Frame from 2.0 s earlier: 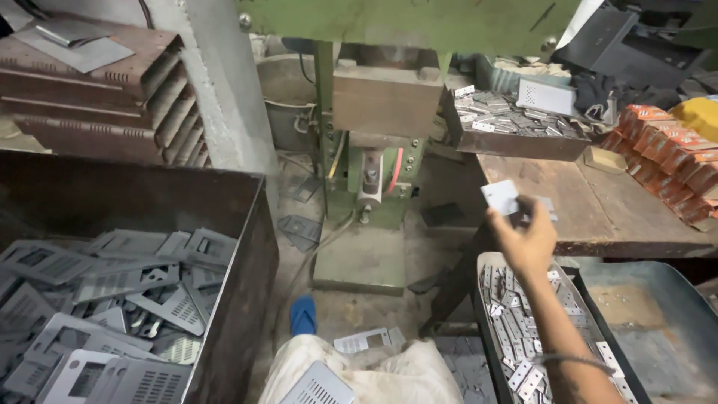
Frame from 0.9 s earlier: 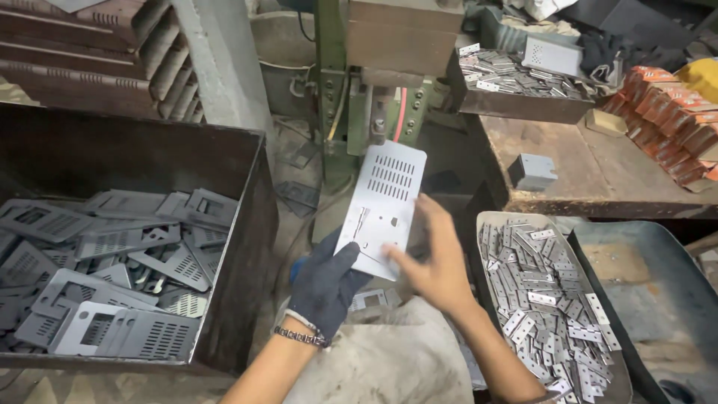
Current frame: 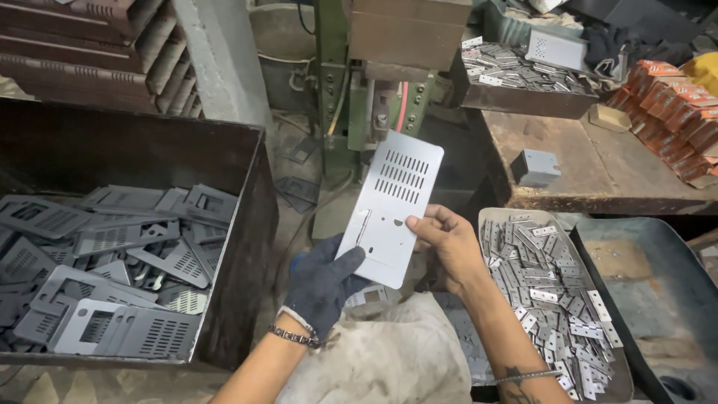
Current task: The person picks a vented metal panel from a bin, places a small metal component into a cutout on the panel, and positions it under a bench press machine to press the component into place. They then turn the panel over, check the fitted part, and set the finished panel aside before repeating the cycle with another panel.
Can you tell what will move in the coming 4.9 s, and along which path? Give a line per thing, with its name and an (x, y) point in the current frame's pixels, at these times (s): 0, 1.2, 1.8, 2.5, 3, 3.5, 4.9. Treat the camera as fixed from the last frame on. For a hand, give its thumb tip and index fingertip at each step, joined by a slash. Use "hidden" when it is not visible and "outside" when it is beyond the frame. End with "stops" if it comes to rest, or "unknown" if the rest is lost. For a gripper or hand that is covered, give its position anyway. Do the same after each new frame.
vented grey metal panel: (390, 208) (390, 202) (416, 150) (397, 127) (396, 118) (395, 126) (418, 119)
small square metal plate: (384, 237) (382, 232) (405, 177) (399, 131) (398, 121) (398, 122) (407, 135)
left hand: (360, 252)/(365, 234) (357, 246)/(364, 228) (375, 183)/(383, 165) (369, 136)/(370, 128) (376, 153)/(372, 132) (379, 148)/(373, 123) (374, 171)/(374, 132)
right hand: (411, 221)/(411, 214) (407, 217)/(411, 210) (437, 158)/(438, 152) (421, 112)/(422, 108) (427, 106)/(424, 104) (429, 100)/(437, 101) (442, 116)/(442, 115)

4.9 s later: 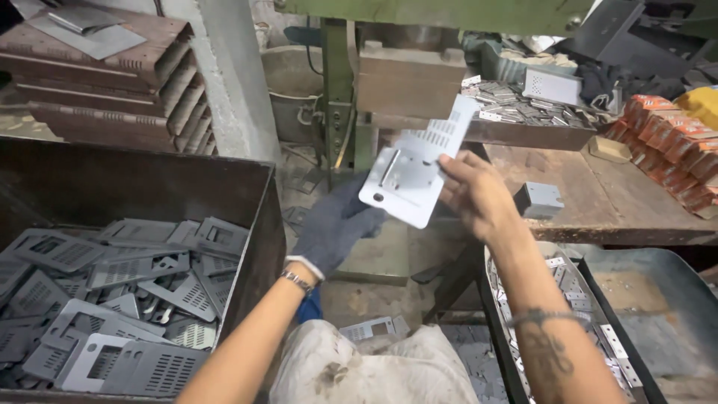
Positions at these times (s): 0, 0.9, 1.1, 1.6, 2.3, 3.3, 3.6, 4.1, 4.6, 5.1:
vented grey metal panel: (421, 164) (436, 208) (437, 228) hidden hidden hidden hidden hidden hidden hidden
small square metal plate: (411, 178) (411, 239) (412, 249) hidden hidden hidden hidden hidden hidden hidden
vented grey metal panel: hidden hidden hidden hidden hidden (169, 269) (176, 264) (175, 281) (214, 303) (185, 266)
left hand: (379, 214)/(379, 177) (366, 265)/(371, 216) (361, 270)/(365, 227) (207, 244)/(196, 233) (222, 279)/(208, 271) (153, 258)/(122, 259) (163, 258)/(133, 253) (159, 288)/(127, 286) (195, 318)/(189, 315) (177, 272)/(174, 281)
right hand: (443, 161)/(443, 159) (445, 228)/(444, 213) (466, 243)/(452, 235) (617, 341)/(613, 339) (355, 361)/(369, 322) (316, 290)/(339, 235) (317, 293)/(339, 237) (296, 277)/(324, 228) (270, 256)/(295, 215) (347, 289)/(342, 287)

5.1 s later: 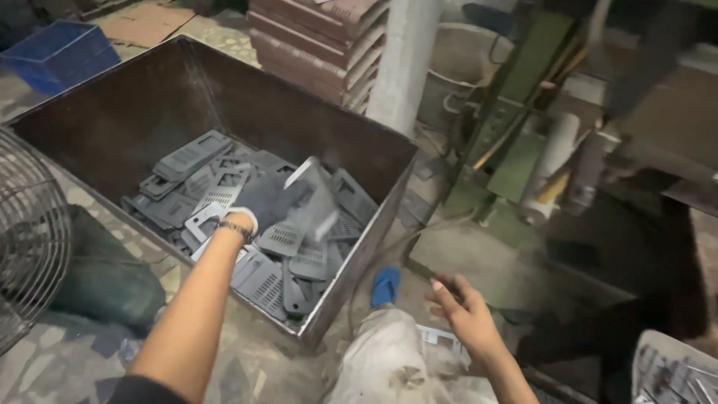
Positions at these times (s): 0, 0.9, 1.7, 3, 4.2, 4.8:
vented grey metal panel: (312, 200) (480, 279) (480, 257) (485, 250) (494, 254) (504, 226)
small metal hinge: hidden hidden hidden (513, 302) (526, 299) (536, 269)
left hand: (305, 202)/(299, 208) (465, 269)/(480, 252) (471, 289)/(484, 263) (470, 284)/(483, 277) (477, 265)/(490, 257) (476, 246)/(491, 239)
right hand: (438, 284)/(432, 279) (534, 279)/(504, 285) outside (529, 318)/(548, 322) (547, 310)/(555, 297) (574, 311)/(570, 304)

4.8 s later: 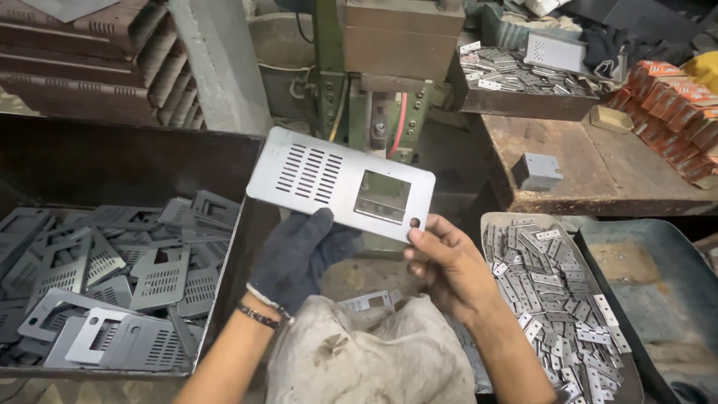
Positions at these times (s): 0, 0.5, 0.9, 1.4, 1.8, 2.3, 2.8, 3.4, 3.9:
vented grey metal panel: (341, 185) (337, 180) (336, 177) (339, 158) (348, 113) (350, 108) (348, 109) (360, 107) (360, 111)
small metal hinge: (379, 210) (376, 211) (377, 206) (379, 183) (385, 132) (385, 121) (385, 125) (394, 120) (399, 124)
left hand: (323, 212)/(338, 200) (320, 213)/(334, 200) (319, 210)/(335, 199) (324, 188)/(327, 172) (334, 132)/(340, 124) (339, 122)/(343, 116) (329, 120)/(334, 116) (317, 115)/(318, 109) (319, 117)/(320, 115)
right hand: (416, 231)/(414, 227) (416, 227)/(414, 222) (418, 222)/(415, 218) (422, 194)/(418, 194) (425, 138)/(427, 147) (424, 126)/(423, 130) (424, 127)/(420, 132) (436, 127)/(433, 130) (440, 130)/(437, 133)

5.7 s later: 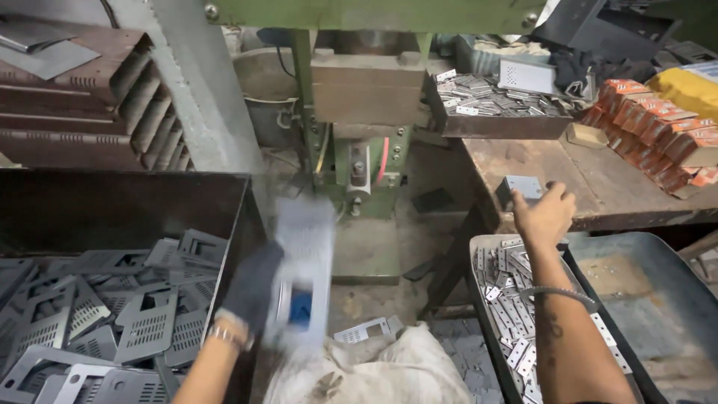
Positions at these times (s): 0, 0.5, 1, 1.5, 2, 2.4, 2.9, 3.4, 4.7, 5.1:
vented grey metal panel: (301, 275) (311, 298) (324, 325) (378, 228) (379, 238) (385, 244) (381, 244) (384, 241) (391, 197) (391, 181)
small metal hinge: (278, 303) (289, 323) (301, 346) (358, 247) (356, 257) (356, 262) (353, 263) (355, 259) (362, 214) (363, 196)
small square metal plate: (524, 186) (520, 187) (492, 175) (375, 261) (372, 274) (372, 281) (369, 282) (369, 277) (377, 227) (376, 205)
right hand: (514, 193)/(552, 187) (508, 198)/(549, 192) (484, 185)/(519, 176) (390, 282)/(406, 233) (397, 259)/(422, 225) (404, 253)/(411, 241) (400, 256)/(409, 241) (402, 252)/(411, 238) (415, 205)/(421, 190) (414, 181)/(421, 168)

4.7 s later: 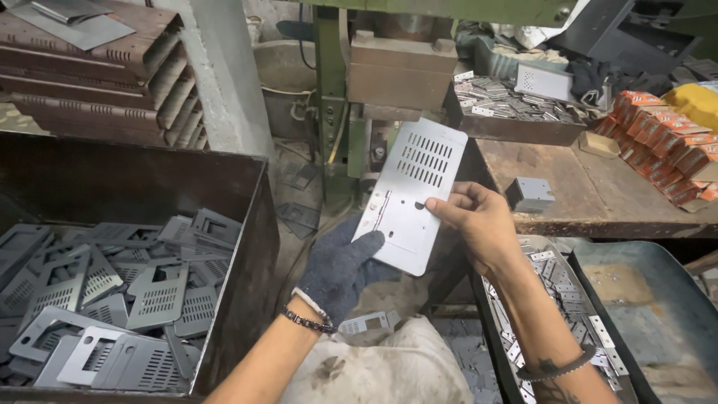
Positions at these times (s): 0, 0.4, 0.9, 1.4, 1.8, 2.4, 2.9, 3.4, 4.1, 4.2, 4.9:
vented grey metal panel: (409, 195) (410, 180) (397, 158) (396, 166) (397, 161) (394, 166) (396, 159) (393, 163) (424, 209) (429, 217) (424, 242)
small metal hinge: (379, 211) (381, 193) (372, 159) (372, 160) (373, 159) (372, 161) (374, 153) (372, 159) (390, 233) (393, 239) (385, 258)
small square metal plate: (404, 220) (407, 200) (398, 165) (399, 166) (399, 164) (397, 163) (399, 156) (397, 161) (423, 270) (428, 312) hidden
left hand: (380, 236)/(393, 215) (379, 213)/(394, 197) (375, 175)/(383, 166) (378, 176)/(384, 168) (389, 191)/(383, 173) (388, 190)/(380, 170) (389, 179)/(375, 156) (386, 180)/(375, 164) (387, 287)/(378, 231) (386, 292)/(380, 234) (369, 290)/(374, 256)
right hand: (432, 204)/(439, 191) (432, 181)/(440, 168) (415, 144)/(427, 147) (417, 145)/(424, 144) (415, 137)/(422, 140) (421, 134)/(428, 139) (423, 132)/(429, 136) (422, 130)/(423, 133) (444, 225)/(440, 209) (447, 234)/(444, 217) (448, 261)/(444, 253)

